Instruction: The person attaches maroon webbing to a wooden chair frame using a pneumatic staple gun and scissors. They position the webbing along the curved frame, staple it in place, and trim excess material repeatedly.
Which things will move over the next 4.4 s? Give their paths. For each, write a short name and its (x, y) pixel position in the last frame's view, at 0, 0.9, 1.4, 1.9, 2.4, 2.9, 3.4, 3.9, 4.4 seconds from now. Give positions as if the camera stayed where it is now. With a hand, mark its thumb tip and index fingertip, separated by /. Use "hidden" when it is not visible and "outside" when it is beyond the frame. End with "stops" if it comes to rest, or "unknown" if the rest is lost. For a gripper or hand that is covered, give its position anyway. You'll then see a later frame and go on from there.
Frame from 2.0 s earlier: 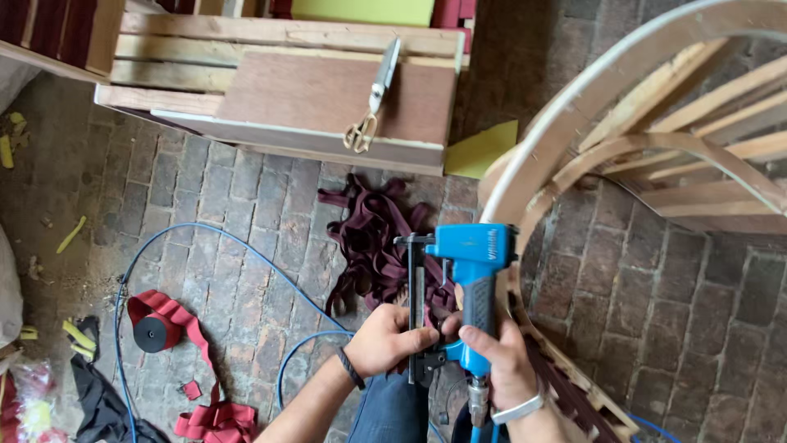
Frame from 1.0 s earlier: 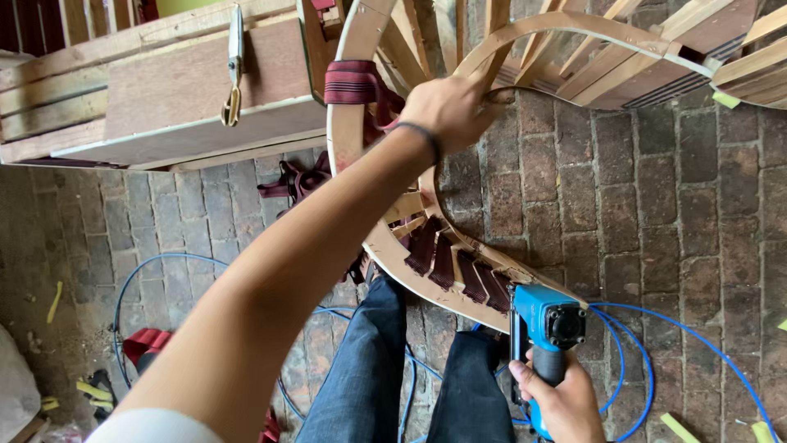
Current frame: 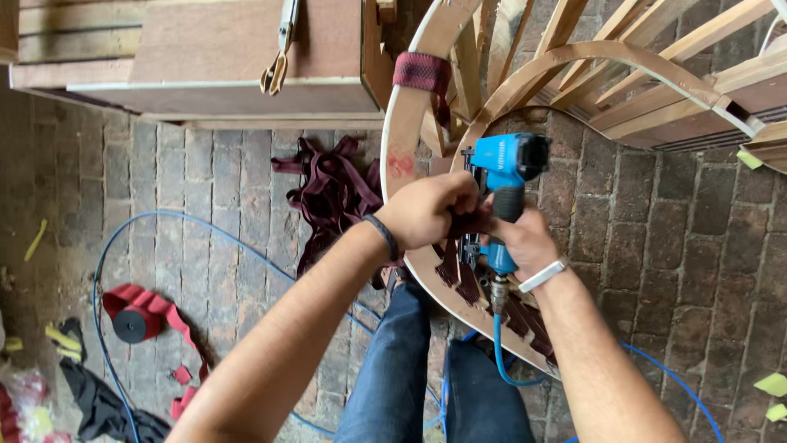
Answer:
blue pneumatic staple gun: (505, 182) (529, 222) (500, 244) (499, 249) (471, 237) (468, 236) (466, 235) (461, 234) (462, 228)
curved wooden chair frame: (498, 129) (498, 129) (498, 129) (498, 129) (498, 129) (498, 129) (498, 129) (498, 129) (476, 134)
maroon webbing strap: (465, 224) (371, 252) (436, 231) (438, 240) hidden hidden hidden hidden (418, 252)
left hand: (449, 217)/(462, 207) (448, 189)/(443, 193) (459, 195)/(440, 193) (448, 210)/(440, 204) (435, 198)/(429, 191) (433, 187)/(429, 190) (435, 193)/(430, 195) (444, 177)/(440, 178) (425, 158)/(440, 144)
right hand: (477, 217)/(483, 209) (561, 240)/(543, 220) (525, 259)/(506, 230) (520, 266)/(499, 237) (481, 255)/(470, 226) (491, 248)/(469, 224) (489, 245)/(464, 221) (482, 246)/(472, 227) (489, 240)/(467, 220)

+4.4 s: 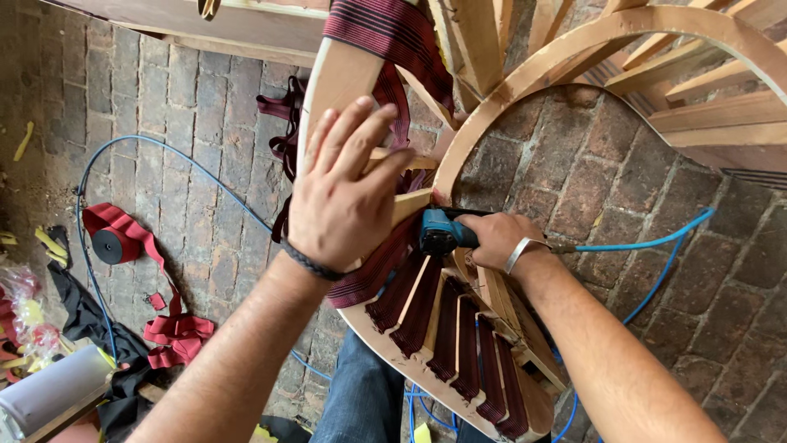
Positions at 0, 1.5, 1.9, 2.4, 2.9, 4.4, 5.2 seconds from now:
blue pneumatic staple gun: (449, 231) (457, 241) (452, 238) (456, 235) (466, 306) (432, 393) (398, 321)
curved wooden chair frame: (473, 135) (459, 133) (454, 130) (457, 129) (468, 121) stops
maroon webbing strap: (369, 271) (369, 271) (369, 271) (369, 271) (408, 232) (346, 272) (353, 267)
left hand: (389, 164)/(412, 148) (389, 174)/(394, 160) (386, 172)/(393, 161) (388, 177)/(394, 160) (394, 245)/(382, 225) (322, 261)/(303, 261) (326, 245)/(326, 248)
right hand: (477, 252)/(458, 222) (476, 255)/(460, 227) (471, 254)/(461, 231) (482, 246)/(462, 224) (482, 341)/(473, 282) (460, 431)/(435, 364) (437, 342)/(402, 296)

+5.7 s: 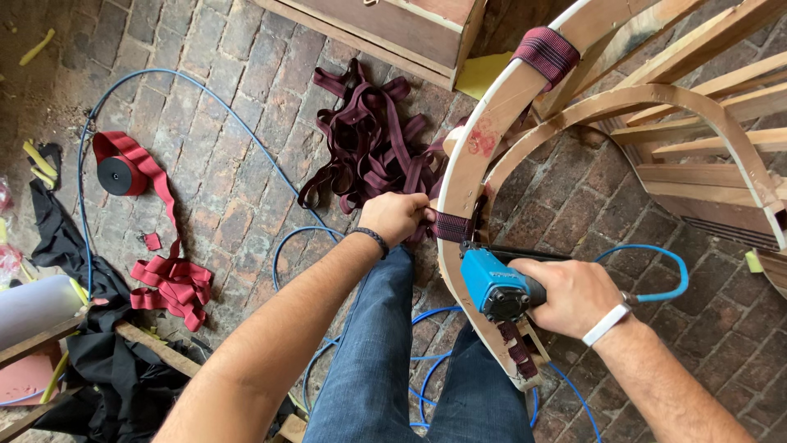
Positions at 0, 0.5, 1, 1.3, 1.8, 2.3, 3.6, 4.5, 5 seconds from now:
blue pneumatic staple gun: (499, 285) (495, 308) (482, 298) (481, 296) (484, 296) (486, 297) (564, 233) (520, 214) (512, 213)
maroon webbing strap: (450, 226) (454, 226) (467, 209) stops
maroon webbing strap: (546, 54) (546, 54) (546, 54) (553, 53) (481, 156) (488, 158) (426, 176) (380, 227) (363, 236)
left hand: (427, 208)/(425, 211) (434, 221)/(425, 212) (515, 88)/(539, 32) (544, 68)/(565, 20) (486, 144)/(490, 139) (478, 144)/(484, 141) (417, 129)/(415, 140) (455, 185)/(461, 175) (464, 180)/(456, 176)
right hand: (531, 302)/(507, 263) (513, 343)/(503, 285) (497, 334)/(493, 280) (497, 332)/(492, 277) (501, 331)/(492, 278) (503, 329)/(494, 277) (548, 253)/(567, 240) (517, 233)/(531, 225) (530, 243)/(528, 210)

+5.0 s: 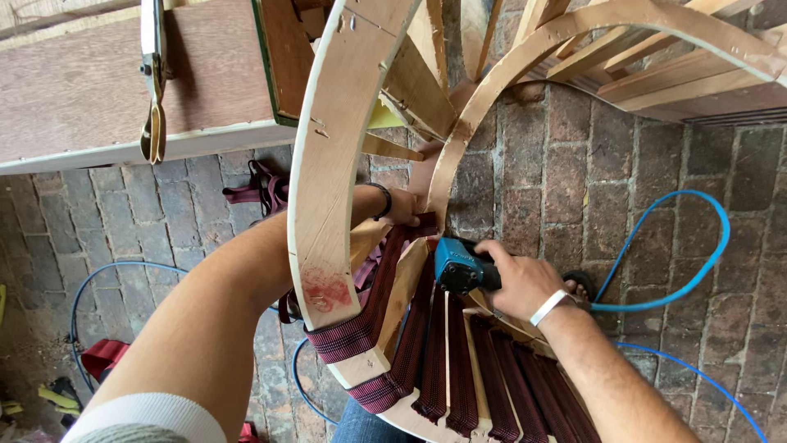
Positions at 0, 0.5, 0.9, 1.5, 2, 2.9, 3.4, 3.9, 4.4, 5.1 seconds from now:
blue pneumatic staple gun: (466, 267) (454, 266) (450, 261) (449, 263) (447, 264) (441, 406) (408, 429) (420, 428) (442, 398) (431, 302)
maroon webbing strap: (348, 337) (350, 355) (349, 360) (358, 362) (356, 359) (395, 263) (390, 284) (333, 338) (345, 291) (338, 294)
left hand: (415, 224)/(406, 221) (416, 235)/(397, 225) (418, 236)/(396, 228) (420, 236)/(400, 230) (420, 234)/(404, 231) (398, 280)/(383, 256) (375, 289)/(355, 281) (318, 334)/(301, 321) (316, 285)/(311, 275) (321, 286)/(321, 267)
right hand: (501, 294)/(482, 254) (489, 281)/(457, 252) (490, 276)/(460, 249) (489, 277)/(463, 252) (489, 279)/(467, 259) (475, 440)/(456, 391) outside/(417, 403) outside/(421, 395) (477, 433)/(440, 370) (471, 325)/(433, 293)

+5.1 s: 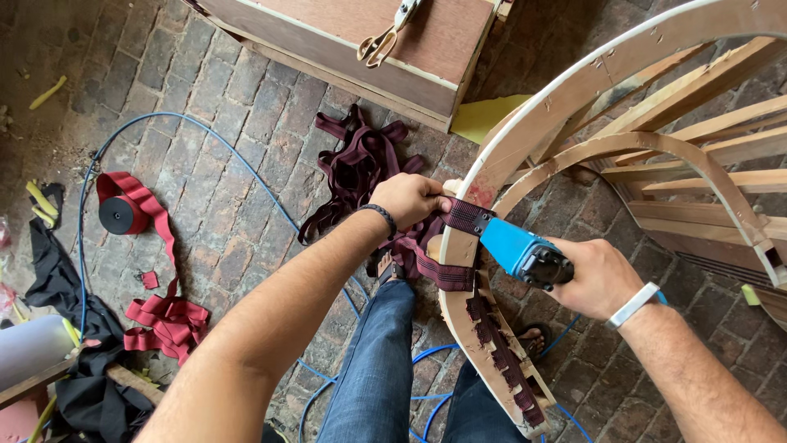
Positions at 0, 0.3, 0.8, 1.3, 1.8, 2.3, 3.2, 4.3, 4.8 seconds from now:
blue pneumatic staple gun: (526, 256) (523, 267) (515, 298) (531, 336) outside outside outside outside outside
maroon webbing strap: (465, 217) (469, 213) (474, 213) (490, 216) (495, 211) stops
left hand: (453, 206)/(449, 196) (453, 203)/(450, 196) (454, 200)/(454, 196) (473, 208)/(463, 202) outside/(560, 395) outside outside outside outside
right hand: (550, 283)/(532, 249) (552, 292)/(528, 248) (537, 335)/(525, 281) (521, 368)/(554, 327) outside outside outside outside outside

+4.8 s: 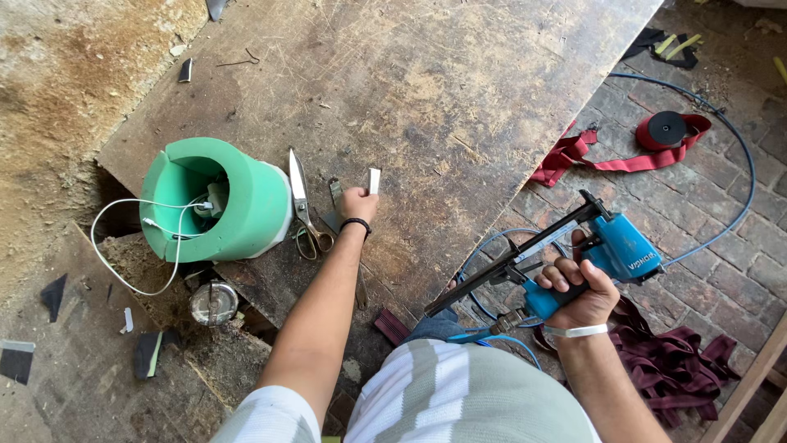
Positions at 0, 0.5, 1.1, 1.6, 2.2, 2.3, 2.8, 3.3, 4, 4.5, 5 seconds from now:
blue pneumatic staple gun: (593, 258) (629, 293) outside outside outside outside outside outside outside outside outside
strip of metal staples: (374, 182) (511, 210) outside hidden hidden hidden hidden hidden hidden hidden hidden
left hand: (374, 196)/(372, 197) (511, 217)/(507, 206) outside/(726, 433) outside outside outside outside outside outside outside outside
right hand: (587, 265)/(576, 236) (621, 302)/(610, 268) outside outside outside outside outside outside outside outside outside

